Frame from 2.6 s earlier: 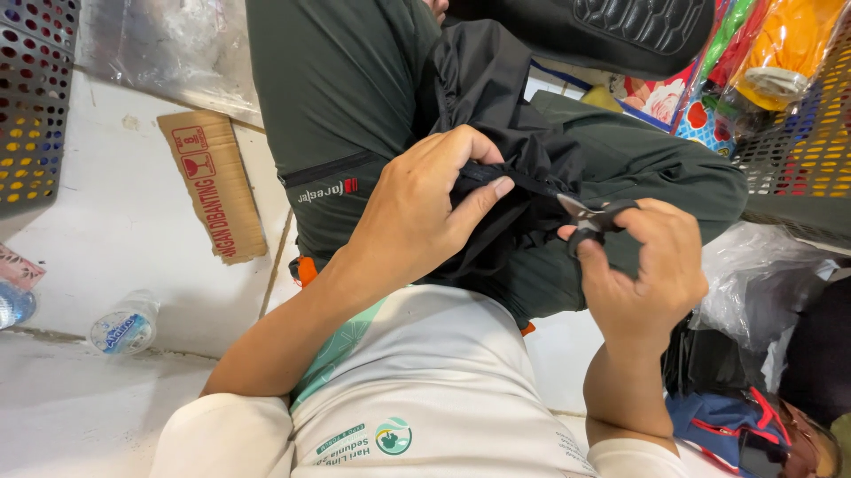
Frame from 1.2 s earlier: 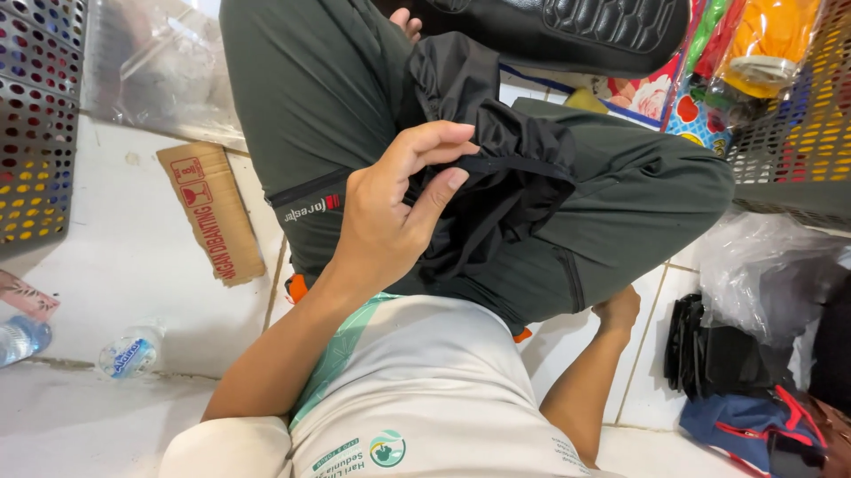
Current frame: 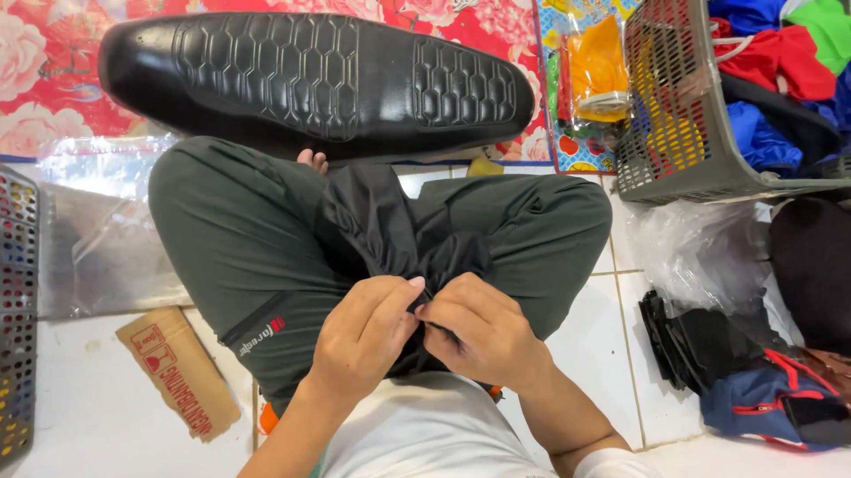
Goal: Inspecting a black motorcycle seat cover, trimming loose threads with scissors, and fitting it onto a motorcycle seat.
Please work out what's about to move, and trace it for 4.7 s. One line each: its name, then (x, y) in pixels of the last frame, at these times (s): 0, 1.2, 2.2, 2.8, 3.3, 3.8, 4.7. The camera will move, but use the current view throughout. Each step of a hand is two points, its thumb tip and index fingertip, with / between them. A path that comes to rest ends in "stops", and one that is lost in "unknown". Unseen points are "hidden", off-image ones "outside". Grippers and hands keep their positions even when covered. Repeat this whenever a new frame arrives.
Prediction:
black fabric seat cover: (406, 246) (427, 236) (337, 242) (335, 228) (341, 203) (332, 203) (335, 196)
left hand: (405, 304)/(415, 281) (273, 238)/(252, 213) (399, 221)/(414, 233) (343, 209)/(384, 217) (277, 203)/(336, 203) (291, 207)/(347, 204) (257, 221)/(337, 206)
right hand: (432, 311)/(424, 312) (582, 219)/(599, 211) (440, 229)/(431, 239) (449, 212)/(450, 215) (479, 179)/(482, 184) (439, 209)/(459, 210) (432, 185)/(429, 187)

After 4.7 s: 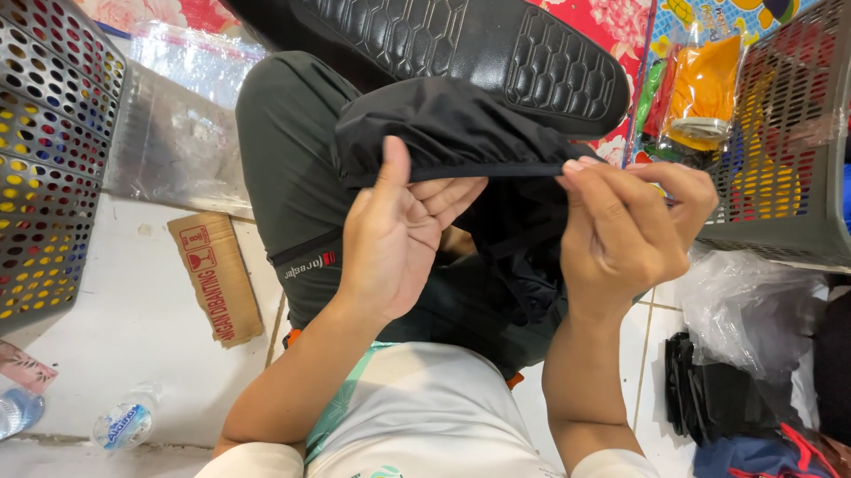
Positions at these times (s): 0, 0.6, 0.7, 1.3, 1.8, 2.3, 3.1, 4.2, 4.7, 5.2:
black fabric seat cover: (465, 146) (502, 141) (501, 139) (470, 132) (473, 142) (468, 140) (486, 119) (478, 94) (450, 129) (474, 119)
left hand: (385, 148)/(465, 157) (359, 135)/(425, 130) (376, 137)/(442, 130) (402, 154)/(468, 146) (436, 184)/(499, 200) (390, 157)/(446, 146) (348, 135)/(403, 131) (365, 135)/(420, 120) (450, 171)/(487, 159) (433, 148)/(480, 123)
right hand: (563, 165)/(565, 165) (635, 144)/(649, 132) (625, 145)/(640, 135) (489, 200)/(509, 196) (501, 192)/(510, 193) (546, 182)/(553, 187) (638, 156)/(641, 164) (633, 160)/(642, 162) (496, 196)/(516, 201) (556, 181)/(564, 194)

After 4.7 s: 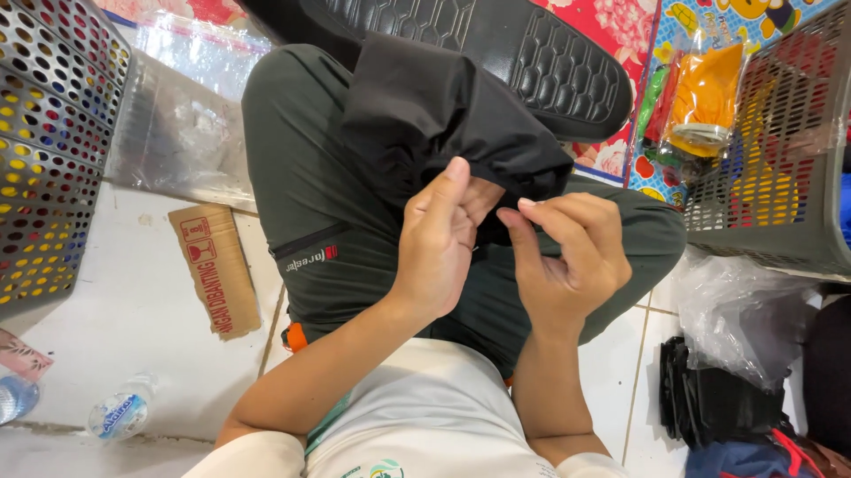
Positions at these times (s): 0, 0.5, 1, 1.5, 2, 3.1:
black fabric seat cover: (459, 126) (484, 117) (496, 101) (511, 106) (500, 111) (459, 108)
left hand: (457, 168)/(495, 158) (442, 145)/(490, 121) (412, 135)/(464, 109) (383, 127)/(411, 136) (418, 141)/(429, 116) (471, 182)/(463, 158)
right hand: (503, 196)/(524, 201) (566, 182)/(573, 195) (600, 195)/(612, 200) (654, 194)/(665, 205) (650, 201)/(662, 209) (552, 217)/(555, 223)

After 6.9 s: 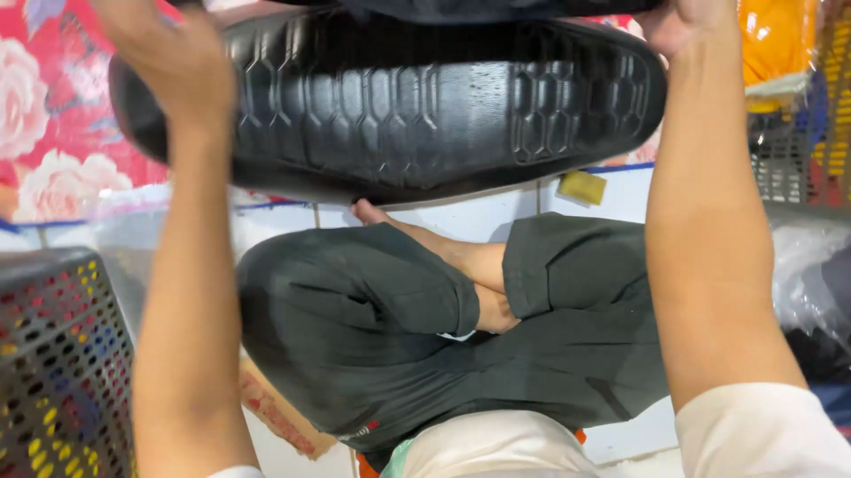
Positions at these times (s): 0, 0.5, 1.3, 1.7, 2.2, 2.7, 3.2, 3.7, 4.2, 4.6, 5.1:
black fabric seat cover: (459, 8) (524, 43) (475, 75) (462, 70) (426, 85) (401, 122) (401, 124) (426, 107) (470, 107) (422, 77) (432, 97)
yellow sponge: (581, 187) (581, 187) (581, 187) (581, 187) (581, 187) (581, 187) (581, 187) (570, 182) (561, 161) (508, 106) (547, 36)
black motorcycle seat: (386, 106) (386, 106) (386, 106) (386, 106) (385, 114) (386, 99) (392, 100) (415, 93) (436, 86) stops
left hand: outside (377, 25)/outside (303, 52)/(324, 69) (260, 22)/(298, 24) (227, 41)/(224, 21) (152, 130)/(146, 92) (156, 103)/(138, 87) (200, 130)/(167, 131) (284, 147)/(295, 145) (185, 36)/(241, 25) (250, 126)/(253, 95)
right hand: outside (640, 108)/(632, 109) (640, 154)/(641, 148) (511, 137)/(527, 118) (489, 194)/(487, 194) (490, 201)/(491, 202) (494, 207)/(489, 204) (571, 177)/(601, 182) (561, 177)/(572, 160) (501, 117)/(509, 91) (542, 45)/(559, 25)

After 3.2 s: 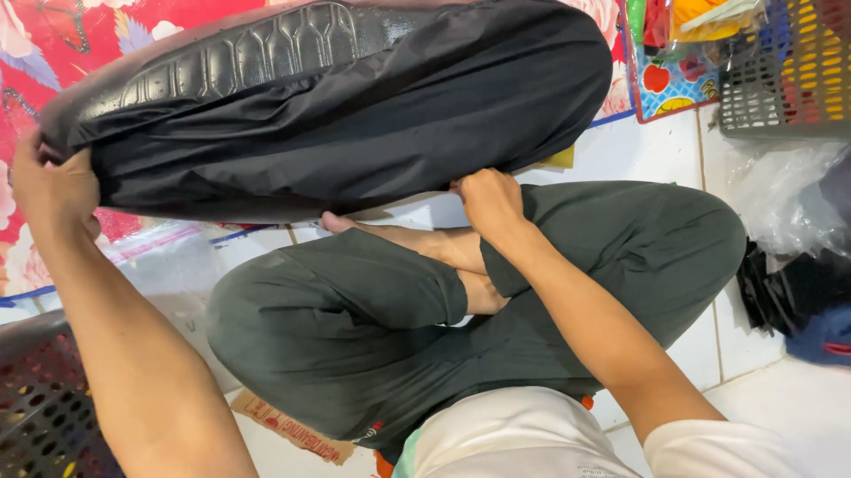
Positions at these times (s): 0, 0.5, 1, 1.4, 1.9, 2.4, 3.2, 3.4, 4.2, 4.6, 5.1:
black fabric seat cover: (352, 119) (379, 93) (420, 95) (350, 81) (374, 93) (365, 109) (353, 109) (362, 112) (366, 107) (353, 101) (384, 92)
yellow sponge: (558, 158) (546, 149) (530, 134) (448, 105) outside (475, 42) (409, 151) (577, 42) (648, 47) (532, 37) (505, 16)
black motorcycle seat: (326, 109) (351, 94) stops
left hand: (82, 143)/(58, 128) (136, 165)/(101, 173) (224, 176)/(237, 169) (51, 96)/(125, 61) (175, 166)/(172, 127) (183, 158)/(171, 123) (154, 194)/(182, 132) (208, 232)/(200, 111) (177, 161)/(162, 122) (151, 138)/(153, 118) (207, 169)/(195, 134)
right hand: (467, 193)/(462, 190) (546, 143)/(579, 143) (533, 150)/(543, 129) (446, 114)/(450, 82) (490, 8)/outside (485, 21)/(501, 37) (411, 150)/(409, 122) (589, 36)/(605, 21) (662, 47)/(686, 36) (541, 47)/(538, 30) (516, 22)/outside

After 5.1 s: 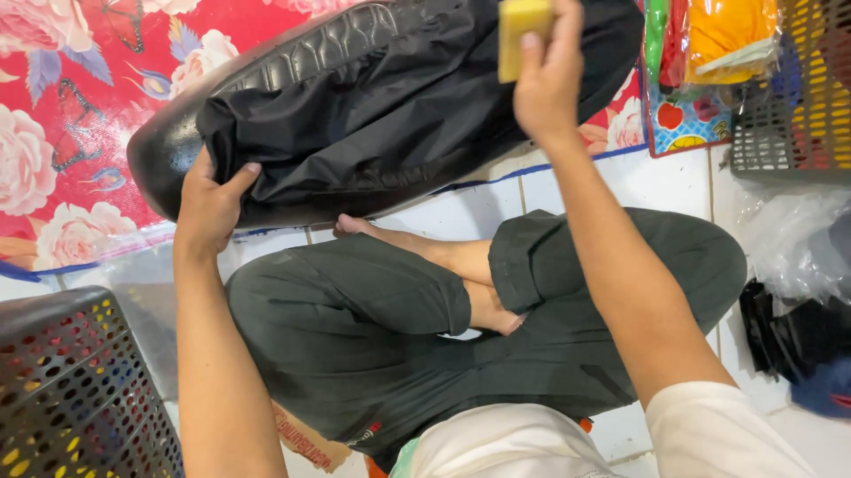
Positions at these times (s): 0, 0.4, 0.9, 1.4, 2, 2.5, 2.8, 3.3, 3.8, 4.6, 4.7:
black fabric seat cover: (412, 106) (420, 107) (416, 96) (419, 95) (416, 87) (396, 95) (387, 101) (397, 100) (392, 112) (389, 105) (386, 105)
yellow sponge: (523, 36) (393, 46) outside outside outside hidden hidden hidden outside outside outside
black motorcycle seat: (379, 106) (379, 106) (379, 106) (379, 106) (379, 106) (379, 106) (379, 106) (393, 92) stops
left hand: (252, 170)/(244, 138) (258, 173)/(246, 136) (265, 176)/(253, 141) (260, 174)/(252, 143) (261, 167)/(250, 136) (216, 145)/(199, 122) (198, 140)/(181, 122) (192, 152)/(171, 139) (191, 165)/(176, 150) (180, 165)/(163, 145) (182, 168)/(162, 143)
right hand: (534, 42)/(545, 1) (403, 55)/(380, 35) (513, 3)/outside outside outside (506, 26)/(502, 14) (510, 30)/(510, 27) (503, 37)/(510, 34) outside outside outside

